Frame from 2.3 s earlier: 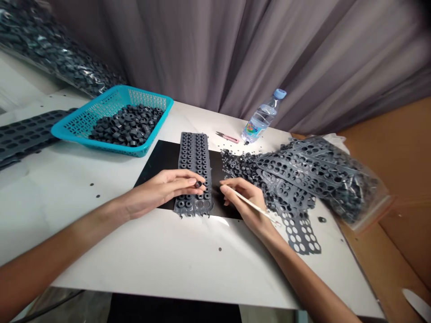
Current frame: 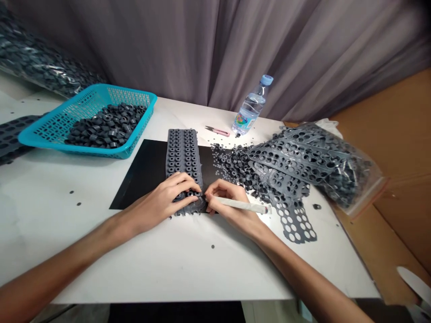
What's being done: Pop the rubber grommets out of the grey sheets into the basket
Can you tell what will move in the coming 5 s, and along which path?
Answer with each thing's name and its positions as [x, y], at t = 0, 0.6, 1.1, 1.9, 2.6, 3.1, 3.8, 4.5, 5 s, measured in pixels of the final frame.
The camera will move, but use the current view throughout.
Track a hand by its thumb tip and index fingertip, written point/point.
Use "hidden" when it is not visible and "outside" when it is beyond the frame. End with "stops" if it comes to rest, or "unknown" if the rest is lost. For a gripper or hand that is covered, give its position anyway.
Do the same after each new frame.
white pen-shaped craft knife: [237, 204] [237, 205] [237, 206] [242, 198] [241, 201] [237, 201] [231, 208] [229, 212] [233, 209]
black rubber grommet: hidden hidden [201, 195] [193, 186] [150, 138] hidden hidden hidden hidden
left hand: [196, 197]/[201, 195] [196, 196]/[201, 194] [196, 198]/[202, 196] [193, 181]/[201, 182] [147, 141]/[156, 136] [102, 125]/[111, 117] [183, 198]/[194, 197] [190, 199]/[194, 201] [190, 196]/[196, 195]
right hand: [210, 201]/[208, 200] [208, 200]/[206, 200] [207, 199]/[209, 202] [214, 185]/[214, 187] [211, 185]/[213, 191] [208, 184]/[212, 192] [201, 203]/[201, 204] [199, 202]/[200, 206] [202, 197]/[203, 201]

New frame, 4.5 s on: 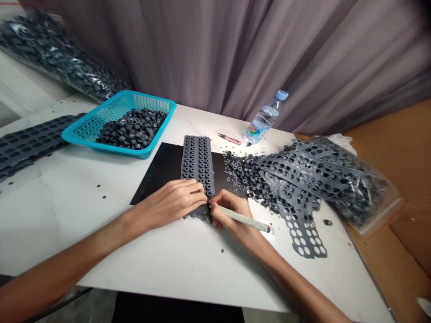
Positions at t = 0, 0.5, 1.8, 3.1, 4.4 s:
white pen-shaped craft knife: [241, 218] [245, 215] [249, 211] [251, 207] [248, 207]
black rubber grommet: hidden [208, 199] [196, 173] [205, 189] hidden
left hand: [203, 202]/[206, 204] [204, 200]/[208, 199] [195, 170]/[197, 169] [203, 188]/[209, 187] [209, 195]/[214, 194]
right hand: [212, 205]/[213, 210] [215, 201]/[216, 205] [218, 199]/[220, 201] [223, 190]/[225, 196] [221, 198]/[221, 200]

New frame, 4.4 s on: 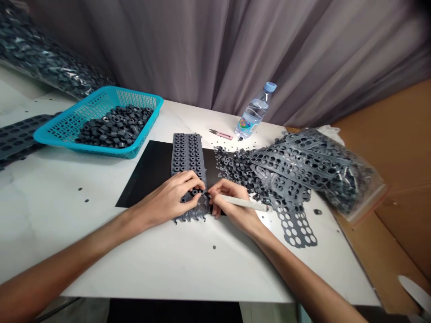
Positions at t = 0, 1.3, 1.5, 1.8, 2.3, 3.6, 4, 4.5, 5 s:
black rubber grommet: [204, 193] [198, 181] [196, 180] [195, 179] [196, 180] [193, 179] [192, 178] [192, 177] [191, 174]
left hand: [199, 193]/[205, 191] [195, 179]/[204, 179] [194, 179]/[203, 180] [194, 181]/[202, 181] [193, 179]/[202, 181] [190, 179]/[200, 177] [188, 177]/[198, 177] [188, 175]/[196, 175] [193, 175]/[199, 173]
right hand: [212, 195]/[212, 197] [216, 185]/[216, 190] stops

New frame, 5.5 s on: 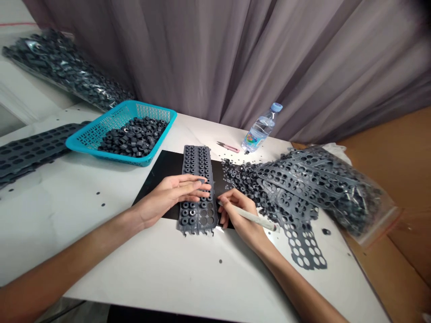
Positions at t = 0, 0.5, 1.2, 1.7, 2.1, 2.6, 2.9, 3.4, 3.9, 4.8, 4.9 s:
white pen-shaped craft knife: [249, 214] [249, 216] [243, 219] [242, 218] [241, 220] [244, 220] [243, 220] [243, 222] [245, 223] [247, 219] [246, 220]
left hand: [202, 181]/[206, 179] [144, 143]/[146, 136] [206, 210]/[210, 205] [204, 208]/[208, 207] [205, 208]/[209, 207] [205, 203]/[209, 207] stops
right hand: [221, 196]/[222, 203] [222, 196]/[221, 203] [216, 207]/[215, 209] [215, 209]/[214, 211] [212, 210]/[213, 213] [216, 210]/[214, 211] [216, 211]/[214, 211] [214, 212]/[213, 213] [216, 208]/[214, 210] stops

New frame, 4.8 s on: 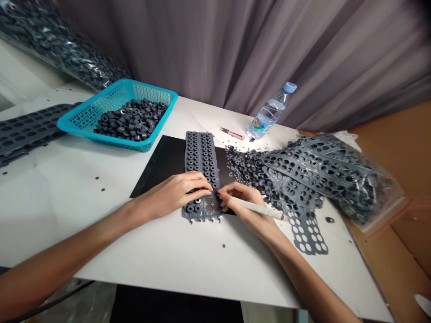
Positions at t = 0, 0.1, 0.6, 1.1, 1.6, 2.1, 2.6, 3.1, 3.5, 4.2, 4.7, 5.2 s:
grey rubber grommet sheet: [202, 175] [202, 175] [202, 175] [202, 174] [203, 175] [202, 176] [202, 176] [203, 176] [203, 176] [204, 176] [199, 180] [198, 182]

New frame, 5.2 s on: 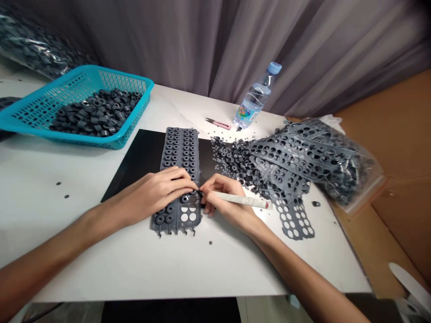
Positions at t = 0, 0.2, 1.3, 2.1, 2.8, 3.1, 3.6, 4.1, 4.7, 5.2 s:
white pen-shaped craft knife: [236, 198] [236, 198] [236, 201] [240, 192] [239, 194] [239, 196] [239, 201] [236, 210] [234, 208] [231, 205]
black rubber grommet: hidden hidden hidden [189, 178] [189, 175] [150, 136] hidden hidden hidden hidden
left hand: [188, 189]/[198, 191] [191, 191]/[199, 193] [190, 189]/[196, 192] [189, 173]/[198, 173] [186, 174]/[196, 175] [160, 144]/[162, 135] [114, 120]/[110, 100] [187, 204]/[190, 200] [188, 192]/[187, 195] [188, 195]/[194, 194]
right hand: [208, 196]/[205, 193] [208, 196]/[205, 194] [205, 196]/[205, 196] [210, 178]/[210, 181] [208, 181]/[209, 185] [208, 183]/[208, 186] [207, 189]/[207, 192] [202, 199]/[201, 200] stops

